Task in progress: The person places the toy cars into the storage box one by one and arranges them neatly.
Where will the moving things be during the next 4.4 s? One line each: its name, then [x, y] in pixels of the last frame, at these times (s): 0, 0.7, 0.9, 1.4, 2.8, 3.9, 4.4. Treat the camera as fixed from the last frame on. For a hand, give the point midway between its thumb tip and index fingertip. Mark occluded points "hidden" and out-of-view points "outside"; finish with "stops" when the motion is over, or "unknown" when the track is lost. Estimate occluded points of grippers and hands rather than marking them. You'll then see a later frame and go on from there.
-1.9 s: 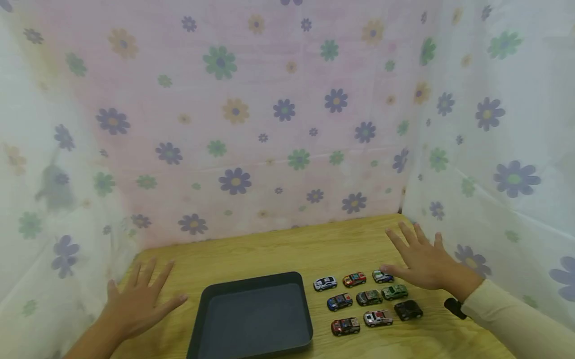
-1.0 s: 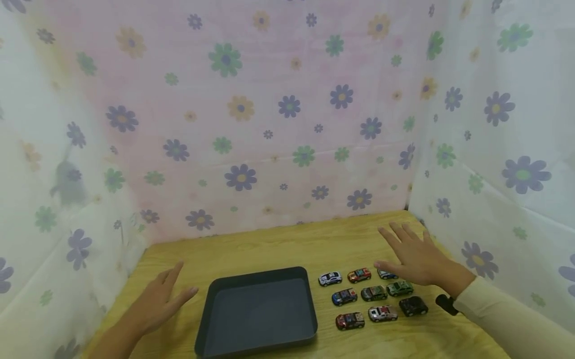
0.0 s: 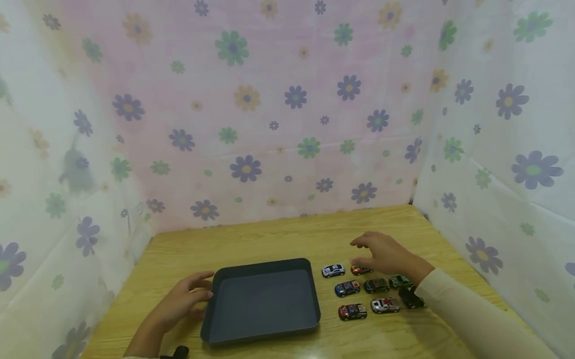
white and blue toy car: [333, 270] [333, 270] [333, 270] [333, 269] [318, 260] [283, 269] [273, 273]
right hand: [345, 254] [332, 263] [330, 265] [328, 269] [314, 261] [280, 271] [269, 275]

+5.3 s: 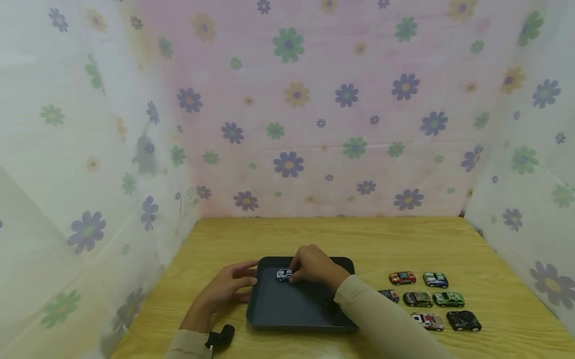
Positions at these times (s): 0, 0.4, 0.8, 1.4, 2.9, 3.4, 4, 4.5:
right hand: [284, 277] [276, 277] [273, 277] [284, 267] [376, 280] [380, 290] [380, 296] [378, 291]

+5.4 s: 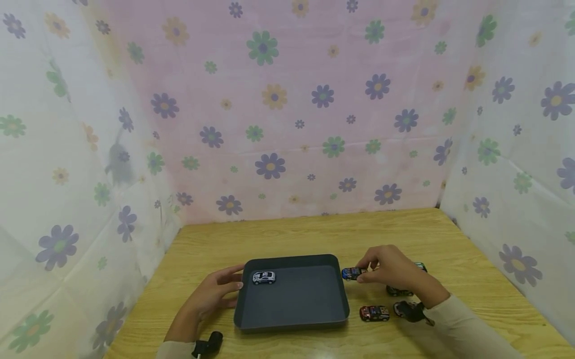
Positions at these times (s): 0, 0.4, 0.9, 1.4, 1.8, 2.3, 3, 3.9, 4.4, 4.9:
dark blue toy car with orange rear: [353, 273] [343, 272] [329, 271] [318, 272] [309, 275] [297, 280] [290, 287] [275, 292] [267, 293] [262, 294]
right hand: [351, 275] [340, 274] [327, 274] [316, 275] [307, 277] [296, 281] [287, 287] [274, 293] [267, 295] [261, 295]

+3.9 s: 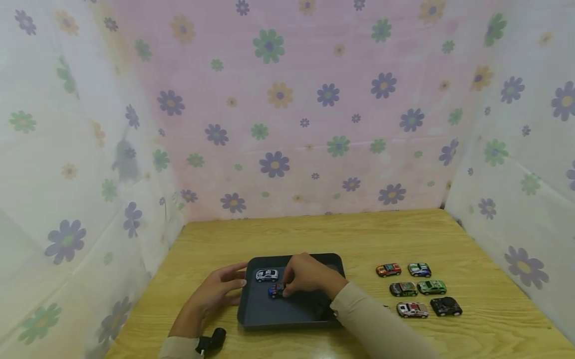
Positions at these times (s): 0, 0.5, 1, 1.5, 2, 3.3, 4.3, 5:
dark blue toy car with orange rear: [279, 290] [270, 291] [265, 292] stops
right hand: [277, 291] [270, 292] [264, 293] [263, 293] [271, 286] [352, 290] [367, 306] [366, 313]

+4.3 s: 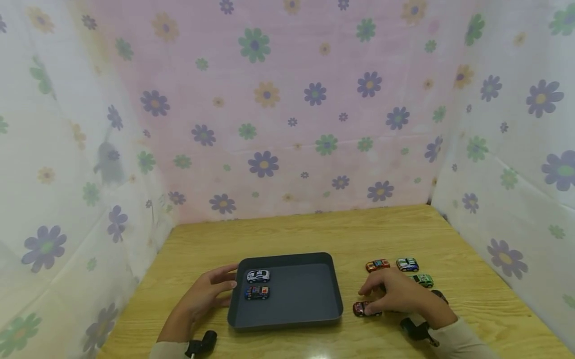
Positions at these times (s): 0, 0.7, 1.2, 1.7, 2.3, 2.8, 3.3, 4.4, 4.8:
red and black toy car: [366, 309] [363, 309] [364, 309] [363, 307] [362, 298] [350, 288] [328, 287] [290, 290] [279, 294]
right hand: [357, 303] [356, 309] [356, 310] [355, 309] [354, 300] [342, 290] [321, 290] [283, 293] [273, 298]

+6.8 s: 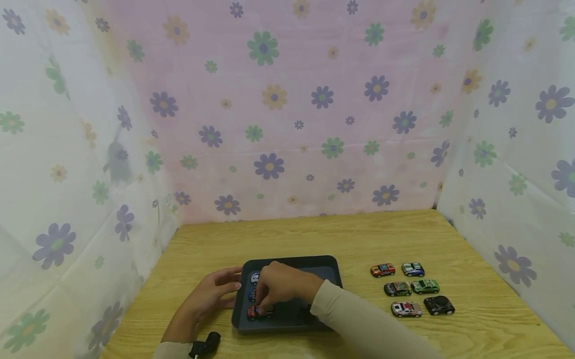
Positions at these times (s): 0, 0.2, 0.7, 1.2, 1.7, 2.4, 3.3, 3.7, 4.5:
orange and red toy car: [383, 270] [383, 270] [383, 270] [383, 270] [383, 270] [383, 270] [380, 269] [372, 271] [363, 273]
right hand: [253, 310] [256, 305] [280, 287] [321, 273] [351, 256] [377, 256] [378, 269] [370, 271] [360, 274]

